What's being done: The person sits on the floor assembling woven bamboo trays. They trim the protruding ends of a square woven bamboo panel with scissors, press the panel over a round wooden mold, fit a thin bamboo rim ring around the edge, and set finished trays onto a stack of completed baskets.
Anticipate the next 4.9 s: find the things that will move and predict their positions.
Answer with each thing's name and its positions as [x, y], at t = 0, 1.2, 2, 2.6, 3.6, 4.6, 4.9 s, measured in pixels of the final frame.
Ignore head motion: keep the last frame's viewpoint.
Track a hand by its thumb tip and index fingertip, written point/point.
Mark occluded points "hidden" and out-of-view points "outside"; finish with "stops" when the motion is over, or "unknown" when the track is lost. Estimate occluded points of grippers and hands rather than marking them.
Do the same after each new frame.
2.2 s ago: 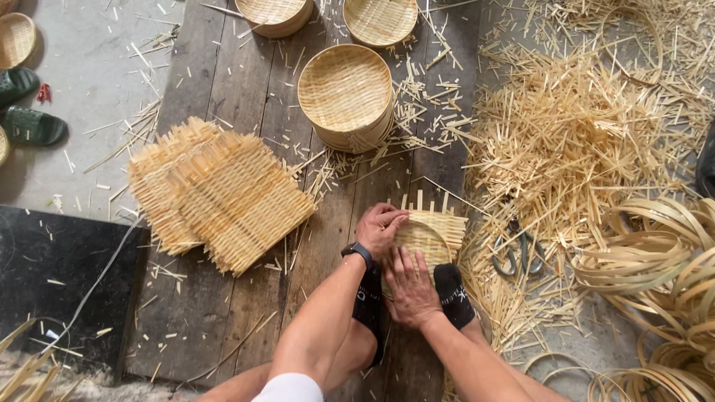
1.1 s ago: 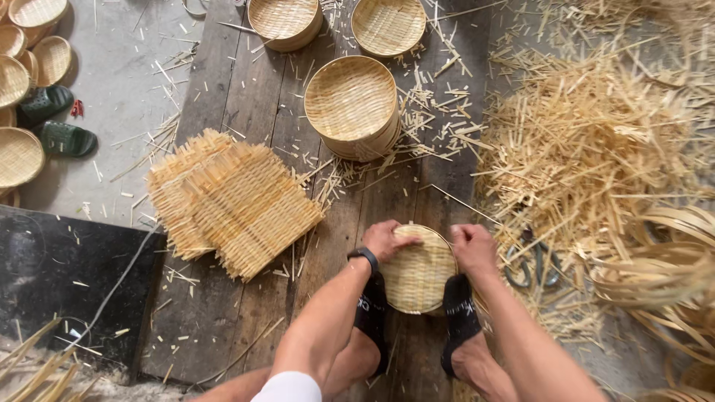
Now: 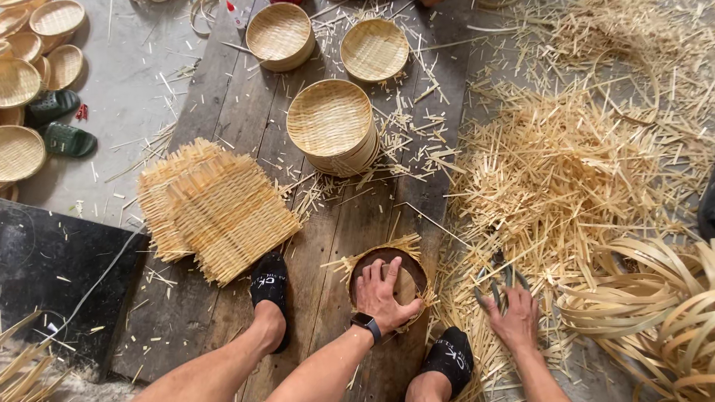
round wooden mold: [388, 285] [395, 272] [401, 274] [398, 277] [399, 280] stops
large metal scissors: [500, 279] [449, 301] [455, 285] [465, 287] [463, 288] [466, 284] [461, 277]
woven bamboo panel: [385, 279] [395, 270] [401, 274] [398, 277] [399, 280] stops
thin bamboo rim ring: [388, 285] [395, 272] [401, 274] [398, 277] [399, 280] stops
left hand: [418, 304]/[397, 257] [419, 296]/[386, 246] [412, 308]/[407, 250] [404, 316]/[415, 255] [402, 323]/[428, 278] [405, 315]/[409, 262] [404, 317]/[414, 267]
right hand: [480, 298]/[504, 282] [450, 319]/[474, 319] [461, 300]/[487, 299] [483, 295]/[494, 300] [472, 293]/[487, 293] [484, 293]/[486, 291] [464, 295]/[489, 285]

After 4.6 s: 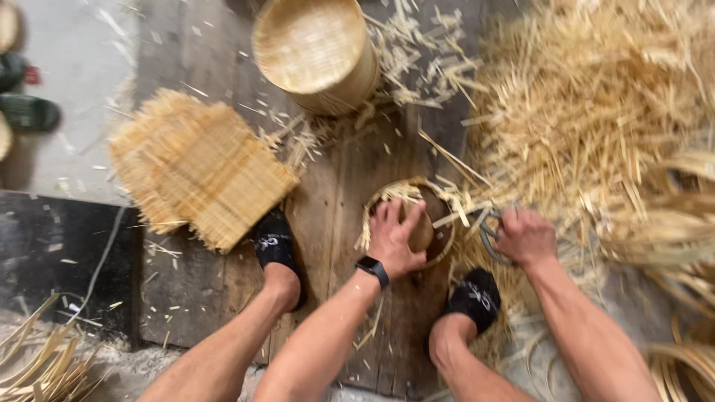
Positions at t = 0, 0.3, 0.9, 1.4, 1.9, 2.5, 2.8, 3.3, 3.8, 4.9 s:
round wooden mold: [410, 223] [411, 228] [412, 228] [415, 231] [416, 231] [410, 229] [409, 229] [408, 228] [419, 241] [421, 232]
large metal scissors: [487, 218] [484, 213] [481, 212] [473, 211] [478, 212] [482, 215] [473, 209] [561, 182] [557, 192] [557, 192]
woven bamboo panel: [410, 223] [410, 228] [410, 228] [413, 231] [414, 231] [408, 229] [408, 229] [407, 228] [418, 239] [420, 232]
thin bamboo rim ring: [410, 223] [410, 228] [410, 228] [413, 231] [414, 231] [408, 229] [408, 229] [407, 228] [418, 239] [420, 232]
left hand: [422, 258]/[422, 202] [421, 261]/[428, 207] [431, 256]/[417, 203] [414, 264]/[434, 214] [430, 255]/[407, 194] [421, 262]/[422, 202] [410, 263]/[436, 211] [407, 264]/[437, 213] [426, 195]/[421, 190] [379, 211]/[383, 218]
right hand: [506, 225]/[509, 222] [486, 230]/[513, 217] [491, 228]/[512, 218] [496, 223]/[509, 216] [486, 235]/[510, 217] [498, 225]/[512, 222] [489, 224]/[504, 217] [526, 194]/[570, 201] [452, 233]/[453, 230] [461, 248]/[458, 247]

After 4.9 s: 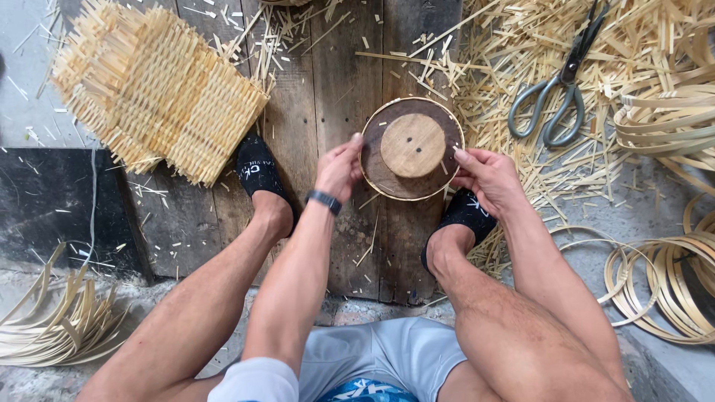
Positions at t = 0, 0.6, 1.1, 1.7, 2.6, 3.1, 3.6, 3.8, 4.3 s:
round wooden mold: [412, 147] [407, 150] [427, 134] [462, 165] [462, 169] [466, 168] [433, 152] [407, 124] [418, 127]
woven bamboo panel: [412, 148] [405, 152] [415, 121] [377, 122] [399, 87] outside outside stops
thin bamboo rim ring: [412, 148] [406, 151] [415, 121] [379, 122] [403, 88] outside stops
left hand: [364, 128]/[370, 136] [377, 171]/[376, 164] [405, 161]/[395, 123] [371, 110]/[325, 82] [369, 140]/[391, 124] outside outside [250, 98]/[215, 37] [231, 104]/[209, 75]
right hand: [456, 160]/[453, 160] [445, 163]/[463, 142] [414, 164]/[450, 116] [498, 186]/[477, 165] [500, 185]/[479, 157] [510, 179]/[483, 156] [455, 168]/[451, 150] [439, 141]/[434, 140] [449, 158]/[443, 162]

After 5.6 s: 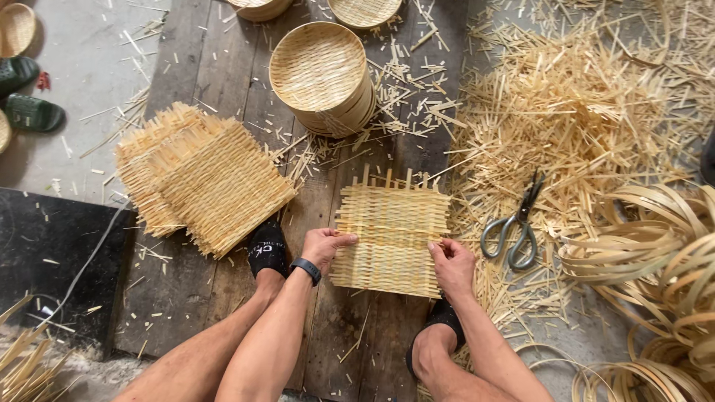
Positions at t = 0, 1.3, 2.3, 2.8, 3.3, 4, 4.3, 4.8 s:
thin bamboo rim ring: [536, 376] [554, 329] outside outside outside [438, 375] outside outside
thin bamboo rim ring: [567, 389] [567, 389] [567, 389] [567, 389] [567, 389] [567, 389] [567, 389] [547, 332]
left hand: [355, 239]/[349, 237] [340, 214]/[335, 207] [350, 204]/[370, 211] [328, 188]/[335, 215] [383, 275]/[391, 269] [395, 276]/[393, 251] [343, 241]/[340, 218] [364, 263]/[363, 242]
right hand: [431, 243]/[435, 243] [576, 306]/[589, 313] [506, 193]/[482, 217] [490, 221]/[485, 202] [426, 300]/[419, 279] [446, 289]/[452, 284] outside [492, 332]/[514, 312]

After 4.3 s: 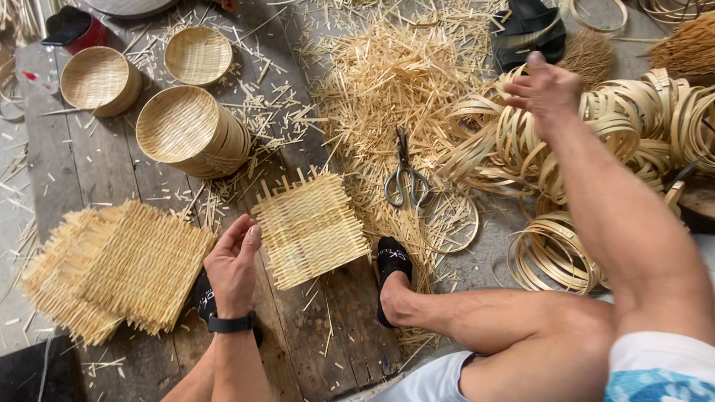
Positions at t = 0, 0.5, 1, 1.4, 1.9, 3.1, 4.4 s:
thin bamboo rim ring: [534, 31] [566, 39] [566, 39] [566, 39] [566, 39] hidden hidden
thin bamboo rim ring: [451, 223] [450, 227] [415, 201] [360, 183] [355, 231] [332, 227] [299, 215]
left hand: [256, 230]/[248, 216] [288, 244]/[282, 231] [313, 235]/[305, 220] [393, 245]/[375, 203] [351, 237]/[345, 211] [277, 196]/[281, 222] [252, 210]/[249, 206]
right hand: [529, 53]/[520, 65] [435, 258]/[443, 234] [433, 222]/[429, 220] [402, 162]/[396, 174] [368, 217]/[357, 213] [354, 155]/[378, 171] [343, 196]/[344, 188]

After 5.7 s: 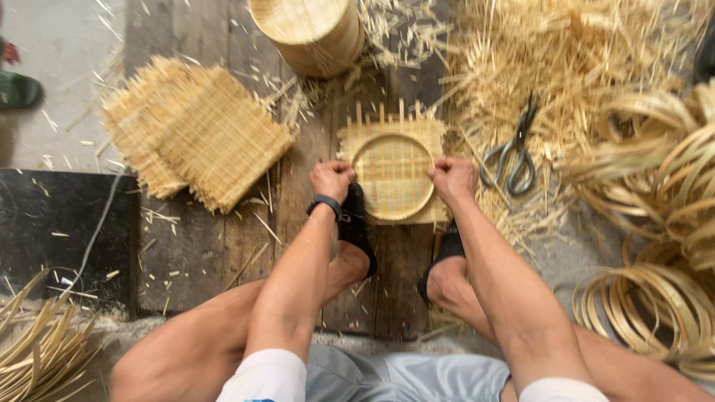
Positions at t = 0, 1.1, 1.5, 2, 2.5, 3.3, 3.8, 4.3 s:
woven bamboo panel: [392, 170] [399, 156] [402, 160] [398, 159] [399, 157] [394, 175] [407, 162] [397, 192]
thin bamboo rim ring: [392, 176] [402, 177] [403, 179] [405, 180] [404, 179] [397, 188] [409, 165] [387, 198]
left hand: [352, 169]/[347, 162] [395, 137]/[395, 135] [395, 142]/[393, 141] [396, 144]/[396, 138] [396, 142]/[397, 140] [396, 138]/[394, 144] [424, 175]/[411, 155] [384, 235]/[385, 214]
right hand: [431, 169]/[435, 164] [375, 220]/[381, 167] [372, 221]/[380, 177] [374, 219]/[382, 178] [372, 212]/[379, 175] [405, 139]/[408, 155] [555, 192]/[567, 179] [488, 178]/[517, 164]

